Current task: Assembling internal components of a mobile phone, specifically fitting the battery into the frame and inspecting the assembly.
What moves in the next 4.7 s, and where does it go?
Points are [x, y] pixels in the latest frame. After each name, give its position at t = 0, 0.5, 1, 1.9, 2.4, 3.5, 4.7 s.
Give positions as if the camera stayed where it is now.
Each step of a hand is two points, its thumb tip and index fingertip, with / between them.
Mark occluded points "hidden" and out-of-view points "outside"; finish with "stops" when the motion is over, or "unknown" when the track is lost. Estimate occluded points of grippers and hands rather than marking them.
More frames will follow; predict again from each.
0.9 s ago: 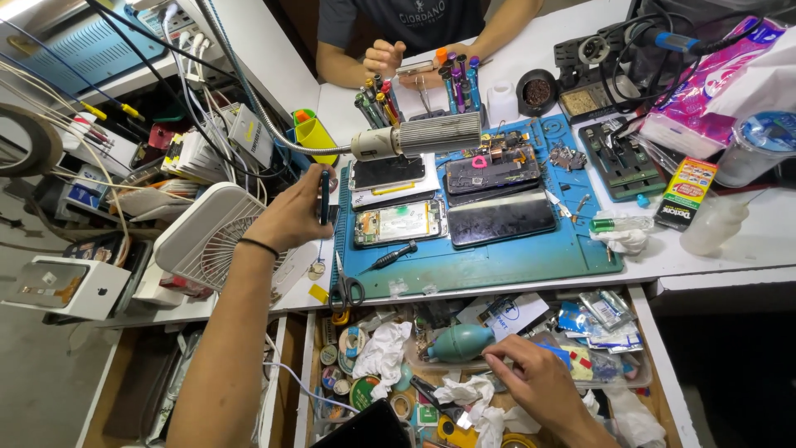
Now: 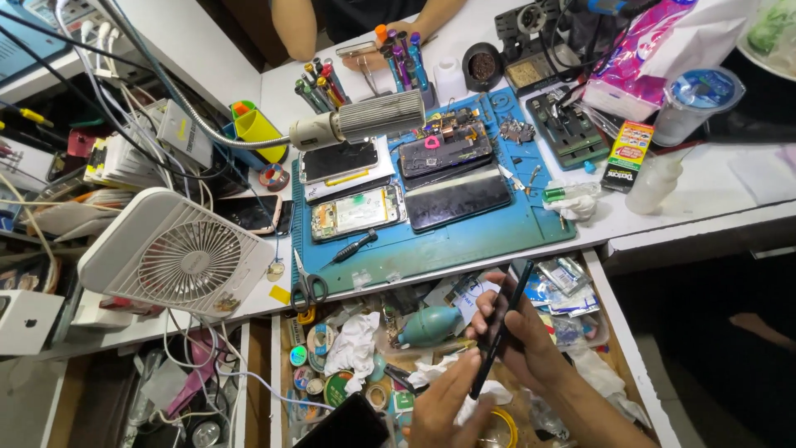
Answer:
black smartphone: [501, 327] [471, 311] [451, 354] [445, 319] [450, 241] [459, 201] [459, 201]
teal smartphone with white stickers: [285, 218] [285, 218] [285, 218] [285, 218] [285, 218] hidden [261, 199]
left hand: [495, 394]/[477, 356] [440, 358]/[439, 329] [400, 329]/[396, 277] [453, 335]/[408, 292] [452, 277]/[427, 211] [285, 233]/[298, 196] [251, 213]/[246, 162]
right hand: [511, 315]/[486, 279] [482, 313]/[479, 285] [469, 359]/[444, 305] [490, 321]/[459, 291] [488, 310]/[466, 311] [506, 298]/[487, 307] [490, 305]/[474, 312]

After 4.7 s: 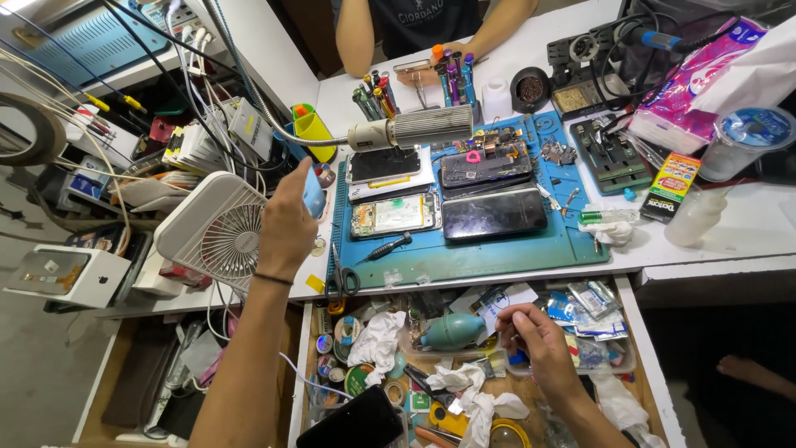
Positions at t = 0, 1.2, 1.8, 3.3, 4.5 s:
teal smartphone with white stickers: [312, 193] [530, 315] [541, 326] [516, 313] [503, 321]
left hand: [303, 204]/[305, 158] [518, 390]/[495, 333] [539, 406]/[522, 354] [524, 388]/[493, 327] [496, 309]/[482, 254]
right hand: [515, 316]/[498, 321] [552, 332]/[496, 319] [569, 342]/[524, 335] [512, 335]/[481, 304] [494, 332]/[514, 277]

